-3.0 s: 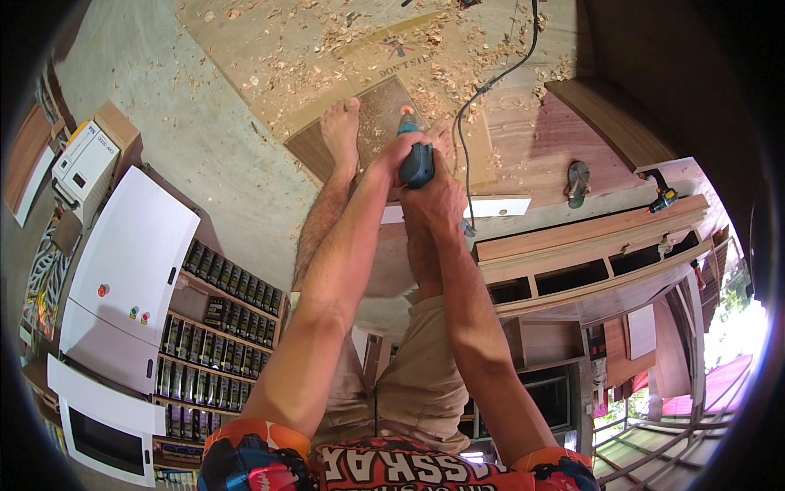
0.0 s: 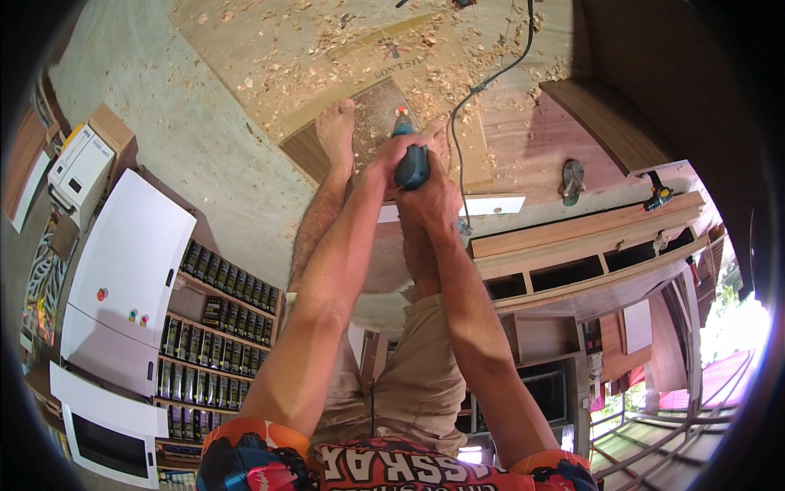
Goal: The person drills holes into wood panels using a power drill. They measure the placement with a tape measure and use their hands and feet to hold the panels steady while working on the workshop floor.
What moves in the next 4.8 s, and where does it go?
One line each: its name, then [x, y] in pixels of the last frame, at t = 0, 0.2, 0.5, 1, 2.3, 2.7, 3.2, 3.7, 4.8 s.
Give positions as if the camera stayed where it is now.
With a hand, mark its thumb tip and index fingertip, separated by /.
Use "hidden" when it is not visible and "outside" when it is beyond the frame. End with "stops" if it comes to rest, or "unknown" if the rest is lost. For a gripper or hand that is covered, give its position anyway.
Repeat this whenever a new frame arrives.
teal corded power drill: [410, 161] [409, 159] [410, 158] [414, 162] [412, 160] [412, 164] [453, 192] [481, 131] [482, 139]
left hand: [423, 140]/[423, 145] [420, 139]/[421, 144] [421, 138]/[422, 143] [424, 140]/[425, 145] [425, 137]/[427, 143] [422, 143]/[425, 149] [436, 229]/[444, 187] [322, 189]/[363, 182] [375, 54]/[400, 27]
right hand: [400, 184]/[427, 153] [399, 183]/[426, 153] [396, 185]/[428, 152] [395, 190]/[430, 154] [395, 188]/[430, 154] [399, 193]/[430, 156] [439, 198]/[461, 165] [459, 126]/[486, 109] [433, 186]/[458, 213]

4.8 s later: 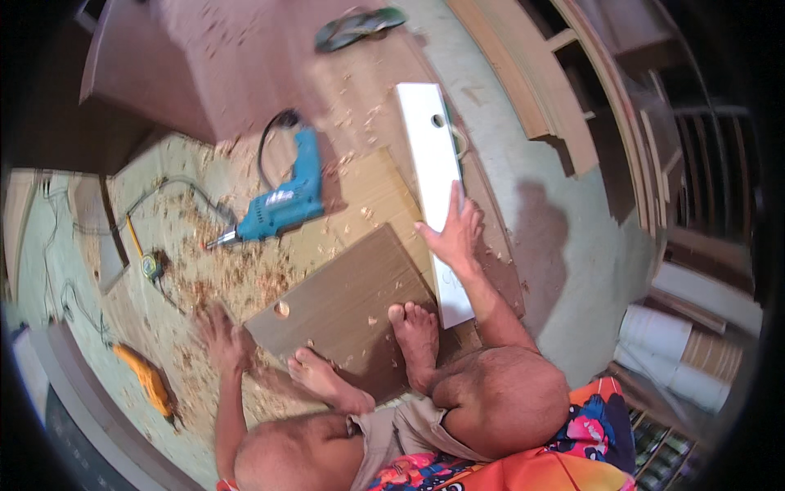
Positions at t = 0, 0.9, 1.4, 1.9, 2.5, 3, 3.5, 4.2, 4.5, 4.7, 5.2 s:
wood strip with two holes and one white face: [435, 196] [333, 164] [304, 324] [307, 317] [305, 311] [304, 304] [305, 301] [297, 306] [299, 306] [296, 305] [304, 308]
left hand: [236, 329]/[206, 309] [313, 313]/[260, 202] [295, 369]/[252, 324] [300, 366]/[258, 318] [293, 353]/[257, 312] [293, 350]/[255, 310] [286, 356]/[257, 309] [284, 359]/[258, 309] [285, 359]/[260, 308] [284, 358]/[257, 309] [291, 354]/[253, 310]
right hand: [413, 228]/[452, 181] [325, 269]/[306, 178] [399, 246]/[391, 245] [396, 253]/[395, 243] [391, 251]/[389, 238] [388, 256]/[388, 242] [389, 259]/[389, 244] [401, 276]/[361, 232] [402, 275]/[365, 232] [399, 273]/[361, 231] [391, 267]/[398, 231]

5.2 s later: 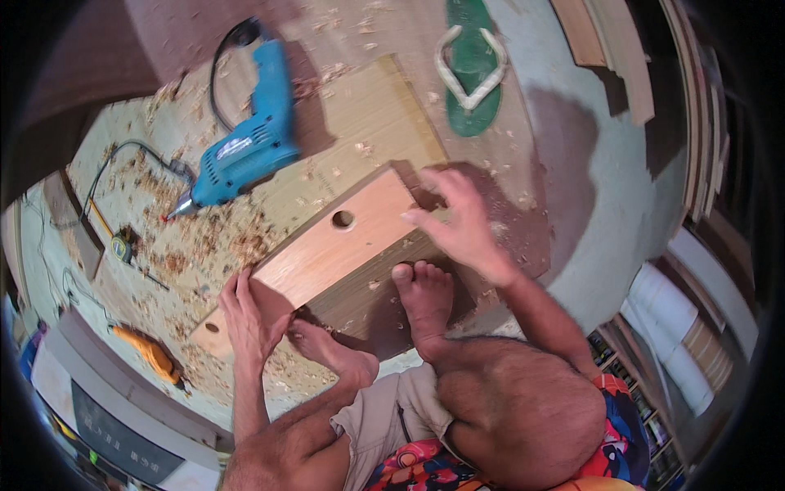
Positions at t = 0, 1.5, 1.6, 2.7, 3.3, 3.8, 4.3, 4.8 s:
wood strip with two holes and one white face: [303, 261] [301, 265] [299, 266] [288, 277] [290, 276] [285, 281] stops
left hand: [290, 315]/[243, 270] [289, 317]/[245, 269] [288, 317]/[245, 269] [287, 316]/[248, 267] [287, 314]/[249, 265] [274, 326]/[233, 281] stops
right hand: [411, 218]/[423, 170] [408, 216]/[414, 196] [408, 216]/[414, 196] [415, 230]/[369, 175] stops

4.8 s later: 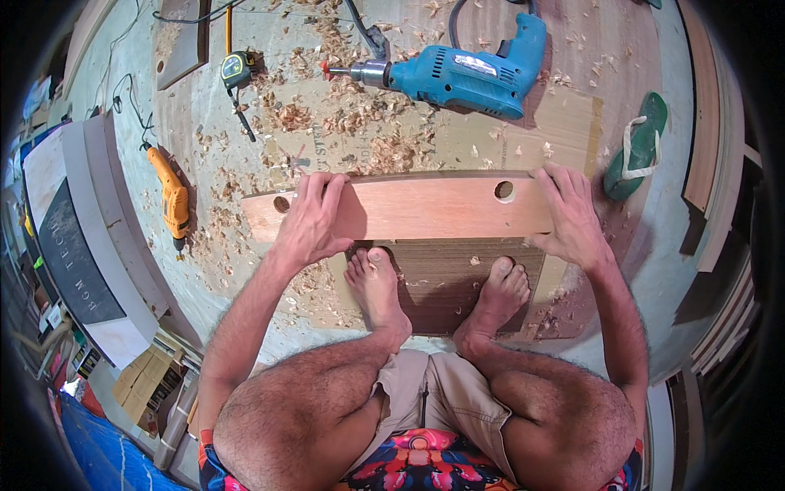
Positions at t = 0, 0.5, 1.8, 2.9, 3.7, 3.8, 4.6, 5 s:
wood strip with two holes and one white face: [399, 207] [402, 207] [412, 206] [420, 206] [432, 198] [422, 201] [400, 214] [395, 215]
left hand: [343, 243]/[341, 176] [343, 240]/[343, 177] [338, 241]/[340, 175] [387, 205]/[392, 155] [384, 204]/[384, 175] [375, 201]/[376, 171] [386, 205]/[386, 186] [366, 238]/[359, 185]
right hand: [540, 238]/[539, 172] [537, 238]/[538, 173] [534, 236]/[537, 173] [546, 209]/[574, 180] [535, 199]/[541, 202] [528, 198]/[531, 199] [537, 209]/[543, 207] [548, 215]/[552, 214]

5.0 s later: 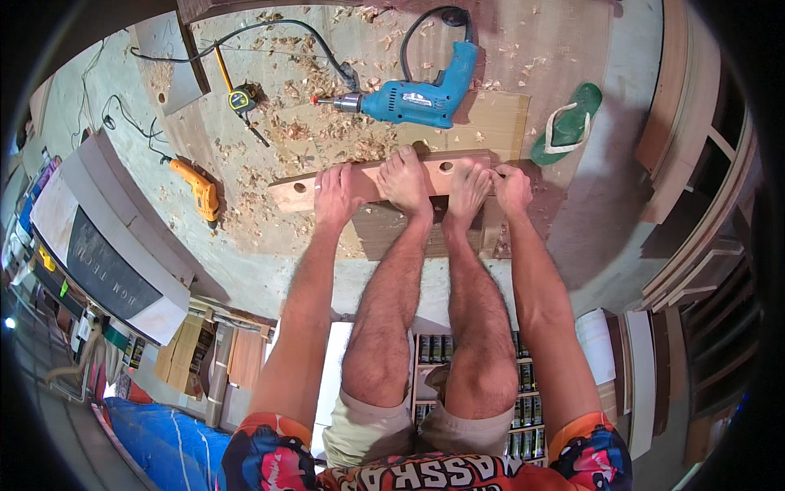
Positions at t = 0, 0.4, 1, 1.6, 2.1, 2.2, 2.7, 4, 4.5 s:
teal corded power drill: [412, 103] [412, 103] [412, 103] [414, 100] [407, 99] [404, 99] [409, 100] [474, 227] [462, 230]
left hand: [357, 198]/[346, 163] [346, 205]/[335, 165] [334, 195]/[333, 166] [402, 181]/[403, 152] [417, 180]/[421, 153] [415, 184]/[419, 152] [436, 177]/[438, 150] [468, 207]/[468, 200] [460, 193]/[467, 200]
right hand: [488, 172]/[493, 169] [490, 173]/[492, 173] [444, 133]/[438, 95] [430, 119]/[406, 74] [417, 125]/[402, 73] [415, 126]/[401, 74] [419, 132]/[399, 74] [467, 255]/[503, 221] [473, 276]/[486, 208]

